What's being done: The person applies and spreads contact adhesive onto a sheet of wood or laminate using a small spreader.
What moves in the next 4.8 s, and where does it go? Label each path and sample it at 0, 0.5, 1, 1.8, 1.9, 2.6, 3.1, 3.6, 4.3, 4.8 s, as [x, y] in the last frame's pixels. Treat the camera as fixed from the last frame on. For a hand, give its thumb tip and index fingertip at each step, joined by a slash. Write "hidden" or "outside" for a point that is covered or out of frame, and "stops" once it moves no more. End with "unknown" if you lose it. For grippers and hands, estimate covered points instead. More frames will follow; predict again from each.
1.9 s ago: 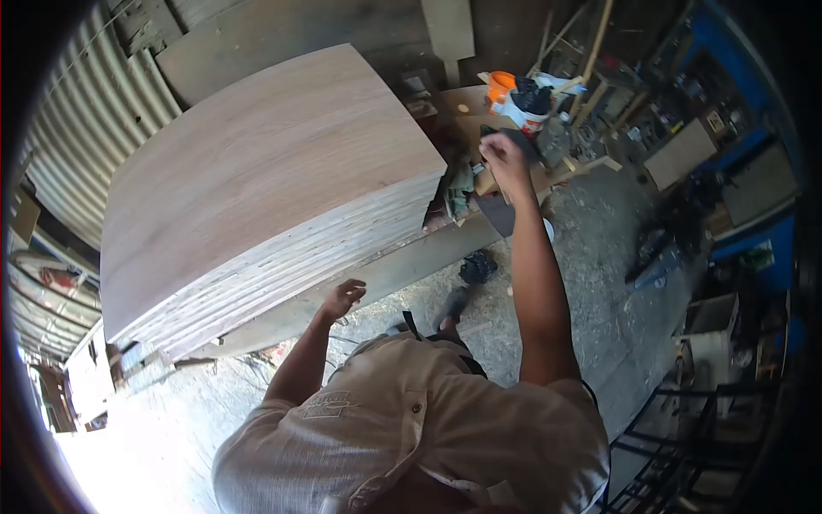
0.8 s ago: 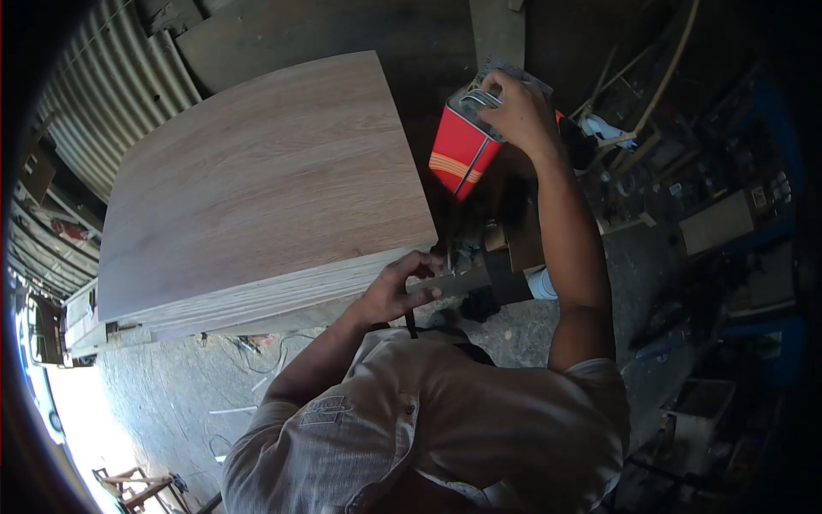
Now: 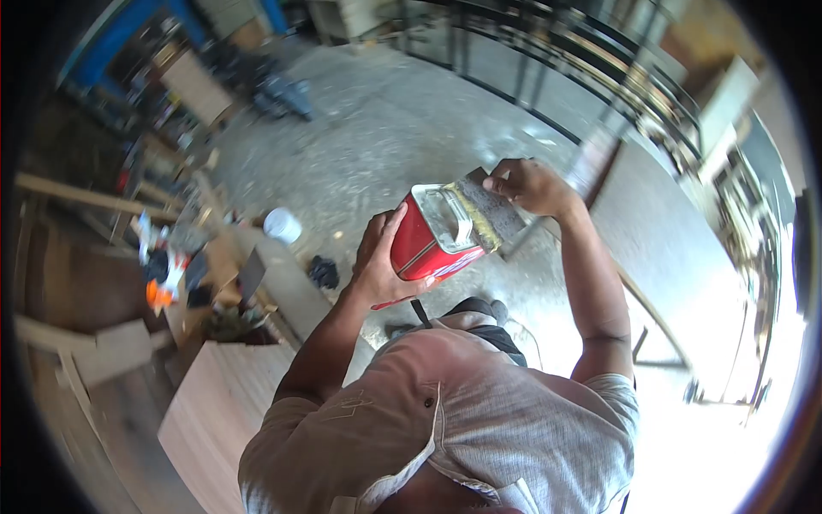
red adhesive can: [434, 236] [606, 296] [697, 293] [715, 255] [717, 254] [734, 278] [732, 254] [732, 257] [690, 242] [690, 242]
small dark square spreader: [489, 208] [730, 311] [715, 307] [728, 301] [727, 297] [754, 301] [720, 315] [728, 320] [740, 313] [740, 305]
small round can cap: hidden [649, 289] [710, 309] [728, 281] [729, 279] [753, 309] [714, 310] [722, 319] [734, 306] [736, 298]
left hand: [427, 280]/[400, 204] [588, 321]/[614, 255] [684, 302]/[718, 266] [712, 243]/[726, 216] [715, 243]/[728, 217] [737, 275]/[746, 237] [740, 258]/[742, 215] [735, 258]/[746, 225] [719, 231]/[715, 192] [735, 304]/[740, 295]
right hand: [486, 187]/[499, 175] [732, 322]/[735, 322] [715, 311]/[710, 310] [729, 307]/[728, 305] [726, 307]/[727, 299] [756, 313]/[749, 304] [718, 320]/[718, 319] [726, 327]/[728, 321] [740, 320]/[743, 319] [739, 312]/[743, 309]

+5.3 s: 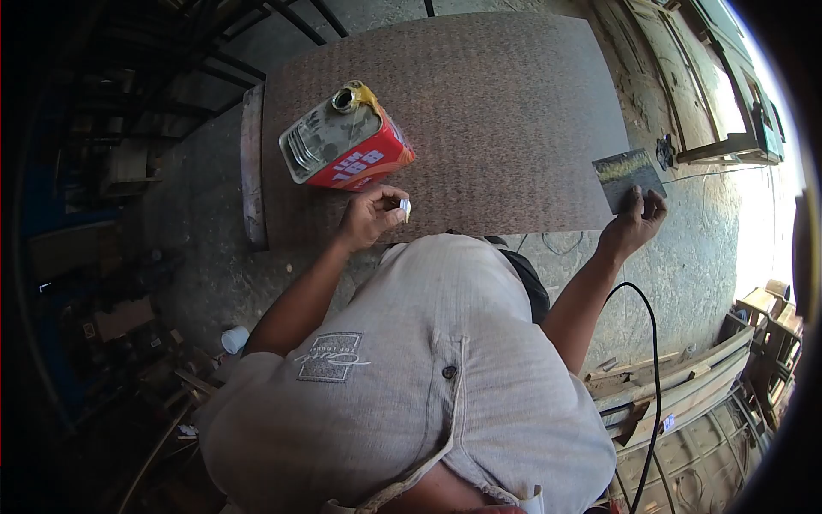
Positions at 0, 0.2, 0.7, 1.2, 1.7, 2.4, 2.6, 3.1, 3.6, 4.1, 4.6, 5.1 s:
red adhesive can: [344, 141] [344, 141] [344, 141] [352, 125] [500, 59] [619, 46] [623, 32] [601, 7] [633, 33] [657, 44] stops
small dark square spreader: [628, 181] [630, 173] [583, 133] [613, 167] [635, 238] [643, 196] [546, 151] [700, 184] [677, 234] [673, 246] stops
small round can cap: [403, 209] [362, 218] [345, 224] stops
left hand: [401, 213]/[404, 199] [361, 218]/[356, 211] [337, 228]/[337, 221] [356, 168]/[339, 130] [482, 78]/[538, 30] [602, 48]/[657, 36] [606, 32]/[656, 8] [586, 11]/outside [619, 34]/[669, 26] [648, 40]/[691, 45] [656, 45]/[698, 54] [652, 42]/[694, 53]
right hand: [639, 189]/[648, 191] [641, 183]/[649, 185] [597, 139]/[608, 137] [626, 177]/[636, 176] [641, 246]/[649, 249] [648, 207]/[649, 197] [560, 150]/[544, 142] [702, 195]/[703, 188] [678, 244]/[679, 234] [673, 256]/[673, 246] stops

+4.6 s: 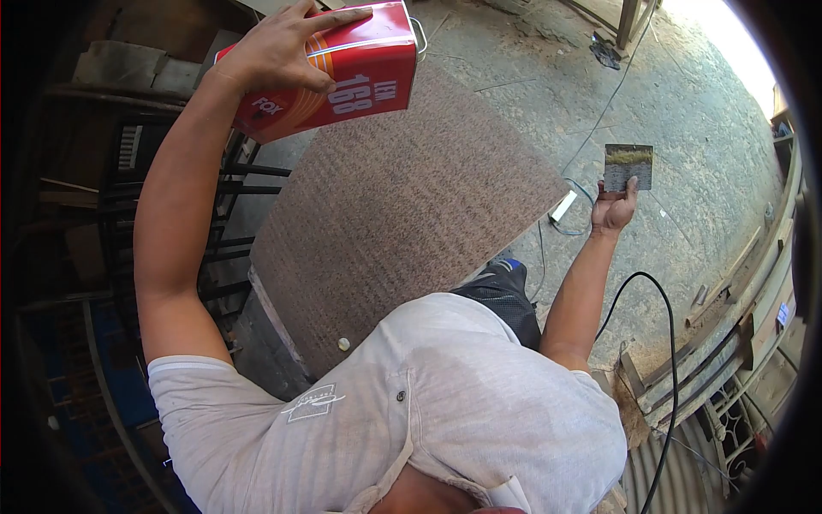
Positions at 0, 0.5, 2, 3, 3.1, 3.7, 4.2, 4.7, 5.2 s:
red adhesive can: [327, 72] [333, 71] [337, 63] [353, 50] [355, 49] [341, 66] [295, 132] [254, 216] [234, 267]
small dark square spreader: [628, 167] [628, 169] [625, 178] [619, 180] [620, 180] [622, 179] [604, 172] [544, 202] [484, 226]
left hand: [316, 86]/[361, 11] [319, 83]/[370, 9] [330, 76]/[397, 10] [380, 77]/[430, 19] [392, 81]/[447, 14] [337, 70]/[413, 17] [276, 152]/[328, 88] [236, 246]/[255, 196] [223, 298]/[230, 258]
right hand: [634, 179]/[630, 167] [636, 180]/[631, 168] [631, 188]/[627, 177] [626, 190]/[623, 177] [626, 191]/[624, 178] [629, 189]/[626, 178] [611, 184]/[607, 171] [554, 214]/[549, 198] [491, 240]/[489, 220]

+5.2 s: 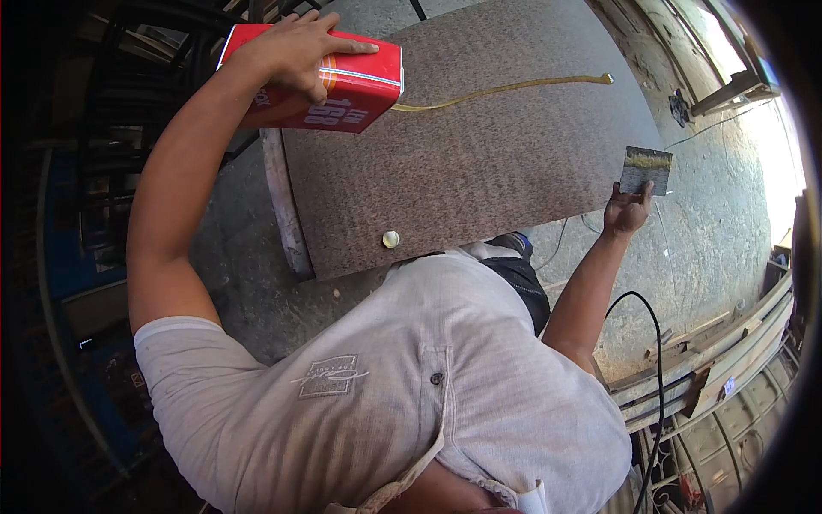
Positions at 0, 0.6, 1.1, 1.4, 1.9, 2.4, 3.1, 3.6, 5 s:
red adhesive can: [316, 80] [244, 145] [214, 176] [245, 159] [407, 80] [584, 56] [663, 77] [679, 74] outside
small dark square spreader: [646, 171] [615, 166] [606, 164] [614, 165] [674, 192] [705, 174] [710, 208] [699, 176] [661, 110]
left hand: [304, 95]/[369, 43] [241, 161]/[278, 101] [213, 193]/[238, 134] [240, 176]/[273, 114] [402, 94]/[462, 45] [584, 61]/[624, 44] [662, 77]/[693, 78] [676, 71]/[707, 74] unknown
right hand: [652, 184]/[648, 169] [628, 176]/[623, 160] [620, 174]/[617, 157] [627, 176]/[623, 159] [677, 204]/[672, 187] [701, 185]/[697, 170] [706, 221]/[705, 208] [697, 187]/[692, 181] [651, 112]/[640, 100]

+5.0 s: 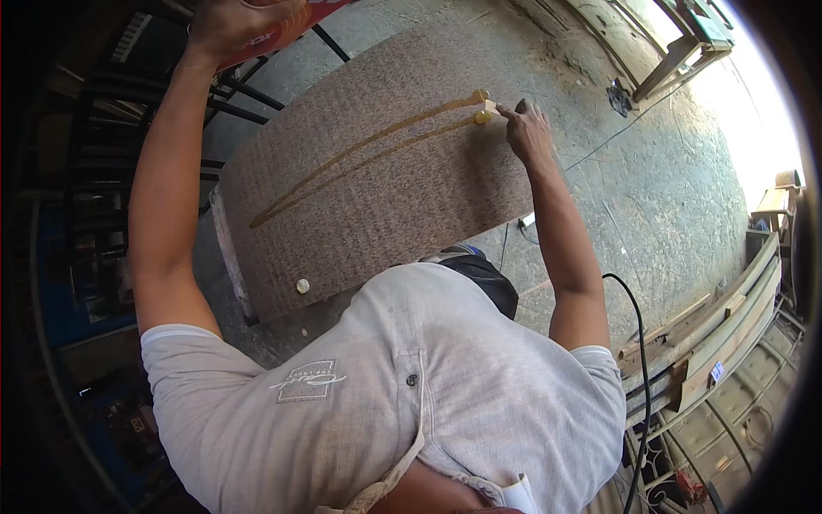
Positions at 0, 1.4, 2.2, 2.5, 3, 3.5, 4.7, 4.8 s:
red adhesive can: [276, 26] [228, 357] [220, 370] [214, 391] [245, 477] outside hidden hidden
small dark square spreader: [514, 111] [449, 149] stops
small round can cap: [303, 285] [311, 255] [187, 349] [189, 357] [196, 483] outside hidden hidden
left hand: [312, 3]/outside [223, 386]/[202, 387] [227, 383]/[205, 396] [222, 389]/[202, 401] [223, 479]/[227, 504] outside [220, 326]/[228, 319] [232, 299]/[240, 294]
right hand: [511, 117]/[499, 108] [311, 265]/[301, 256] [185, 346]/[179, 352] [189, 358]/[186, 366] [176, 403]/[172, 405] [187, 391]/[185, 390] [427, 196]/[441, 186] [449, 169]/[463, 159]

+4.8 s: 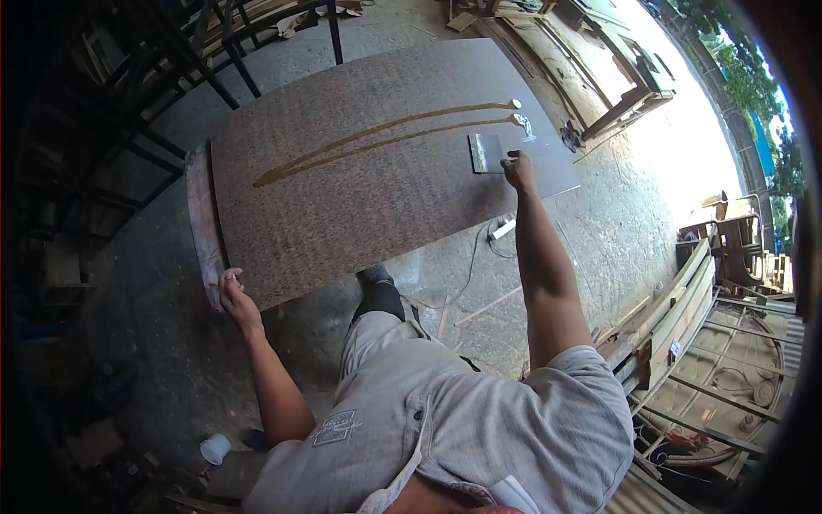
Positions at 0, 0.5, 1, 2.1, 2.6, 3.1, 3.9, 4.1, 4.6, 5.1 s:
small dark square spreader: [485, 153] [505, 129] [531, 129] [539, 121] [544, 124] [563, 160] [528, 114] [531, 166] [582, 119] [568, 152]
large brown laminate sheet: [385, 164] [400, 155] hidden hidden [406, 158] stops
left hand: [226, 273]/[237, 268] [403, 204]/[392, 184] unknown
right hand: [500, 159]/[509, 154] [514, 124]/[512, 113] [546, 120]/[532, 122] [554, 116]/[541, 118] [555, 122]/[543, 120] [575, 158]/[562, 155] [543, 120]/[532, 111] [548, 168]/[534, 162] [595, 118]/[592, 112] [583, 148]/[581, 144]

